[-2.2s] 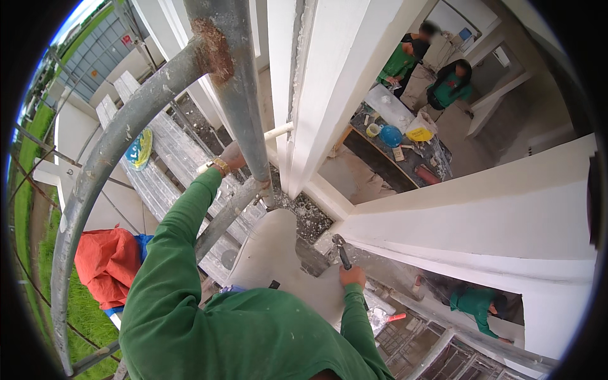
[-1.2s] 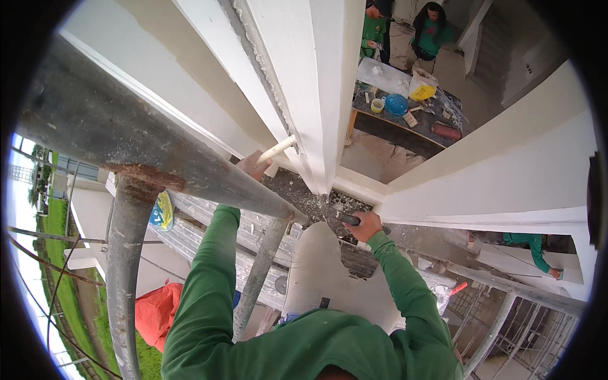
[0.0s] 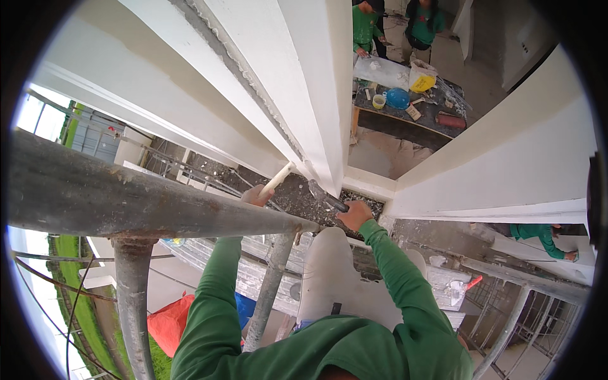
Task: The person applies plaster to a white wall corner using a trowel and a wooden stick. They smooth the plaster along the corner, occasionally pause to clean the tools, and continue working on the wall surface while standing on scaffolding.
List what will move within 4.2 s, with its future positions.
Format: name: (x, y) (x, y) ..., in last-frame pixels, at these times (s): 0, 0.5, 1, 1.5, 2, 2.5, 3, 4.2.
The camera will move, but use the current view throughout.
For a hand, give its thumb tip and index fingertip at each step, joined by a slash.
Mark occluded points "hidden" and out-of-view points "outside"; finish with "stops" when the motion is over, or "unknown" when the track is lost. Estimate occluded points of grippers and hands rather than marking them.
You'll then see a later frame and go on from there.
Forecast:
white plastic pipe stick: (266, 190) (250, 261) (265, 251) (269, 241) (259, 251) (264, 254) (260, 254) (235, 277)
claw hammer with black handle: (333, 201) (404, 250) (404, 247) (402, 247) (412, 249) (502, 328) (493, 328) (487, 324)
left hand: (271, 192)/(261, 198) (265, 245)/(254, 233) (293, 262)/(268, 229) (293, 262)/(271, 229) (287, 257)/(266, 224) (287, 255)/(261, 223) (284, 260)/(258, 231) (261, 268)/(226, 263)
right hand: (338, 216)/(344, 211) (401, 262)/(410, 266) (401, 258)/(410, 265) (399, 257)/(408, 265) (408, 265)/(415, 268) (519, 304)/(522, 307) (517, 303)/(515, 306) (507, 301)/(504, 308)

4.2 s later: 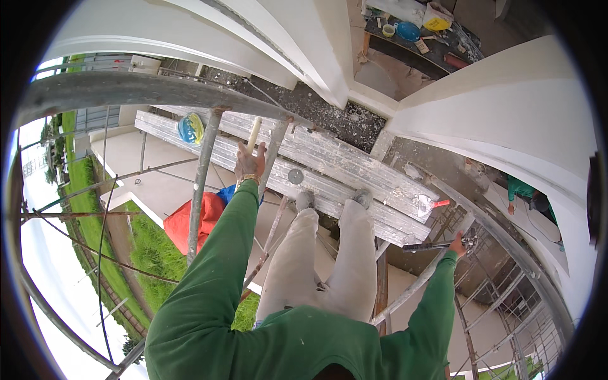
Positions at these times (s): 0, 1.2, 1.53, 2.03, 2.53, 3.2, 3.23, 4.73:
white plastic pipe stick: (249, 152) (48, 314) hidden hidden hidden hidden hidden hidden
claw hammer with black handle: (442, 246) (416, 235) (407, 231) (390, 190) hidden hidden hidden hidden
right hand: (461, 232)/(460, 239) (399, 245)/(402, 247) (398, 240)/(401, 244) (372, 201)/(377, 208) unknown

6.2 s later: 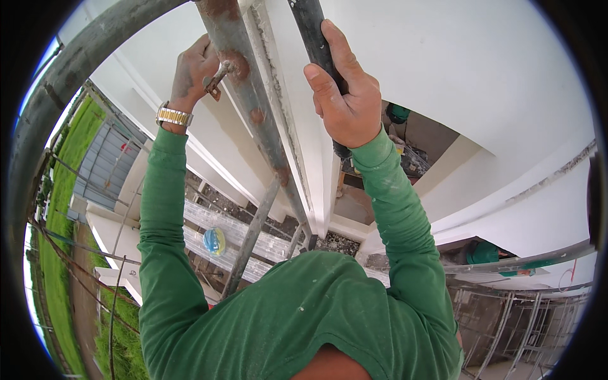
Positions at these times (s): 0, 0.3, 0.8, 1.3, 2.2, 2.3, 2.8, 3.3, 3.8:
white plastic pipe stick: (211, 53) (213, 49) (208, 88) (213, 184) (180, 254) (200, 295) (331, 357) (335, 339) (361, 341)
claw hammer with black handle: (319, 52) (296, 39) (333, 98) (372, 266) (409, 263) (414, 259) (388, 259) (335, 310) (355, 322)
left hand: (219, 46)/(217, 47) (221, 45)/(220, 42) (226, 70)/(221, 74) (228, 179)/(226, 181) (215, 191)/(201, 201) (232, 220)/(220, 234) (348, 354)/(343, 354) (335, 330)/(342, 328) (349, 336)/(361, 329)
right hand: (310, 72)/(323, 29) (298, 62)/(298, 26) (329, 119)/(336, 93) (368, 272)/(376, 277) (401, 262)/(407, 267) (407, 259)/(414, 263) (389, 268)/(397, 264) (346, 312)/(339, 307) (361, 329)/(349, 331)

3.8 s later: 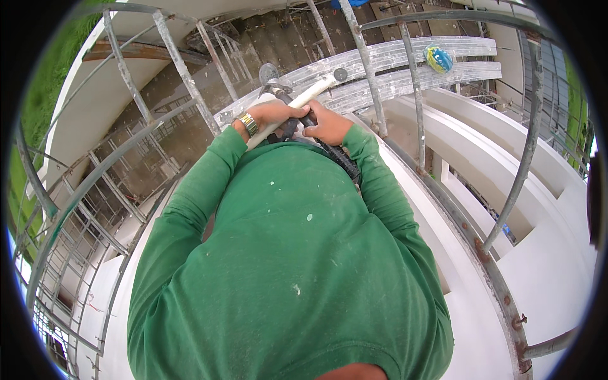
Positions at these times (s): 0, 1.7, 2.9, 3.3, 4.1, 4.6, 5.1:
white plastic pipe stick: (282, 115) (265, 22) outside outside outside outside outside
claw hammer with black handle: (313, 131) (285, 19) outside outside outside outside outside
left hand: (306, 113)/(296, 126) (303, 6)/(299, 10) outside outside outside outside outside

